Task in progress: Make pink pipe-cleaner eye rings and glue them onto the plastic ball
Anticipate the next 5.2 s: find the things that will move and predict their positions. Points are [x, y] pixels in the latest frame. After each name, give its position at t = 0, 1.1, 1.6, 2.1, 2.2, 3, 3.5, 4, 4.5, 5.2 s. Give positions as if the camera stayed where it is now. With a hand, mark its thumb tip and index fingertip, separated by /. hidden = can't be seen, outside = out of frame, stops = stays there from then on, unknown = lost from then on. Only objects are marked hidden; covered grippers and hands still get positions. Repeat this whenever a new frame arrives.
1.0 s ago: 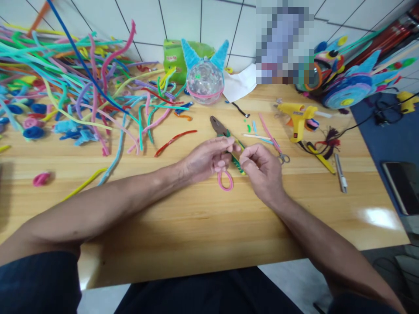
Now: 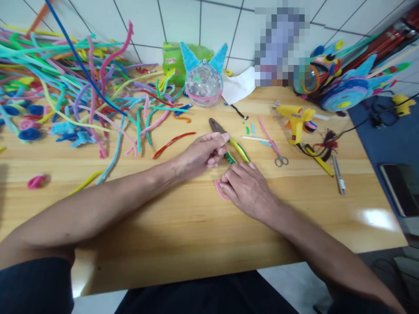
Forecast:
pink pipe-cleaner ring: [222, 190] [250, 152] [253, 151] [253, 150] [253, 149] [250, 146] [246, 150] [242, 146] [244, 148] [248, 146]
left hand: [239, 131]/[218, 146] [246, 149]/[234, 160] [248, 158]/[234, 166] [250, 158]/[234, 168] [249, 158]/[234, 168] [245, 154]/[229, 165] [246, 150]/[234, 158] [246, 151]/[234, 156] [244, 145]/[233, 155] [240, 149]/[242, 143]
right hand: [220, 179]/[226, 183] [250, 153]/[247, 150] [240, 159]/[240, 161] [242, 161]/[242, 163] [241, 161]/[242, 162] [249, 154]/[251, 142] [249, 154]/[248, 140] [246, 156]/[249, 152] [246, 154]/[247, 150] [250, 151]/[249, 145]

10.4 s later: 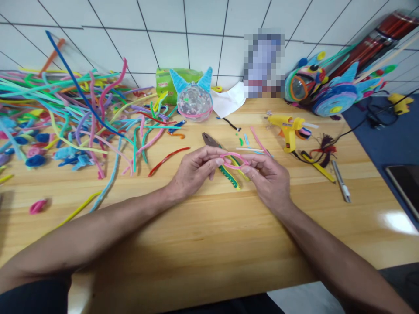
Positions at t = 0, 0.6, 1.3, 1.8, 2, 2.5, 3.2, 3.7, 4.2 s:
pink pipe-cleaner ring: [234, 160] [234, 163] [231, 159] [232, 161] [230, 162] [207, 182] stops
short pink pipe cleaner: [259, 140] [259, 140] [259, 140] [259, 140] [259, 140] [259, 140] [259, 140] [261, 144] [225, 140]
left hand: [227, 159]/[229, 154] [230, 163]/[232, 159] [227, 154]/[220, 163] [226, 158]/[226, 157] [232, 170]/[233, 157] [208, 133]/[210, 143] [218, 157]/[216, 164] [215, 151]/[215, 158] [213, 136]/[212, 134]
right hand: [238, 166]/[236, 158] [237, 167]/[235, 159] [240, 163]/[237, 159] [241, 162]/[238, 161] [240, 163]/[237, 162] [228, 177]/[224, 176] [292, 135]/[278, 141] [272, 157]/[272, 158] [255, 164]/[255, 166]

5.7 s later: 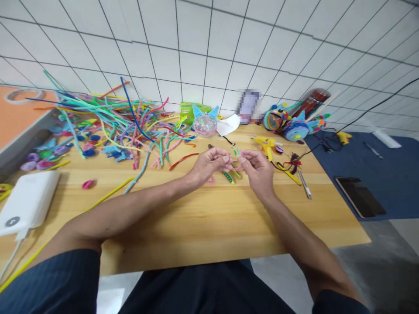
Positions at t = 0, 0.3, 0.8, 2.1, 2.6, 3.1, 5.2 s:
short pink pipe cleaner: [234, 164] [231, 176] [224, 182] [227, 188] [225, 182] [226, 184] [223, 183]
yellow hot glue gun: [266, 144] [266, 144] [266, 144] [266, 143] [258, 150] [246, 161] [259, 144]
left hand: [235, 159]/[229, 157] [232, 168]/[226, 169] [225, 174]/[222, 174] [226, 176]/[221, 177] [224, 170]/[219, 171] [223, 172]/[220, 173] [226, 173]/[221, 175]
right hand: [238, 158]/[238, 155] [233, 167]/[227, 168] [228, 173]/[221, 174] [266, 151]/[270, 148] unknown

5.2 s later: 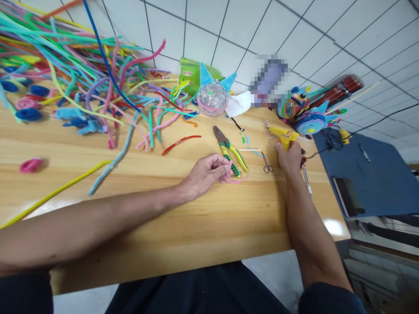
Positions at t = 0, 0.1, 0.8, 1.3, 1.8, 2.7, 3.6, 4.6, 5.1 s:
short pink pipe cleaner: [234, 181] [235, 178] [236, 170] [232, 176] [232, 177] [231, 178] [230, 176] [234, 166] [230, 161]
left hand: [238, 168]/[229, 168] [238, 166]/[229, 166] [239, 163]/[230, 162] [235, 165]/[227, 164] [235, 168]/[228, 167] [234, 170]/[229, 168] [233, 164]/[228, 170] [231, 159]/[223, 165] [224, 152]/[217, 162]

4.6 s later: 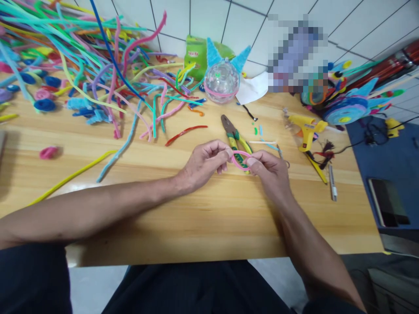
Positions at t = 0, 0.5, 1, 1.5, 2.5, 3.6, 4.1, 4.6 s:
left hand: [237, 152]/[229, 159] [229, 144]/[222, 155] [234, 145]/[223, 155] stops
right hand: [243, 158]/[245, 167] [242, 165]/[247, 148] [245, 159]/[243, 151] [249, 159]/[243, 160] [250, 158]/[242, 157] [251, 159]/[242, 158] stops

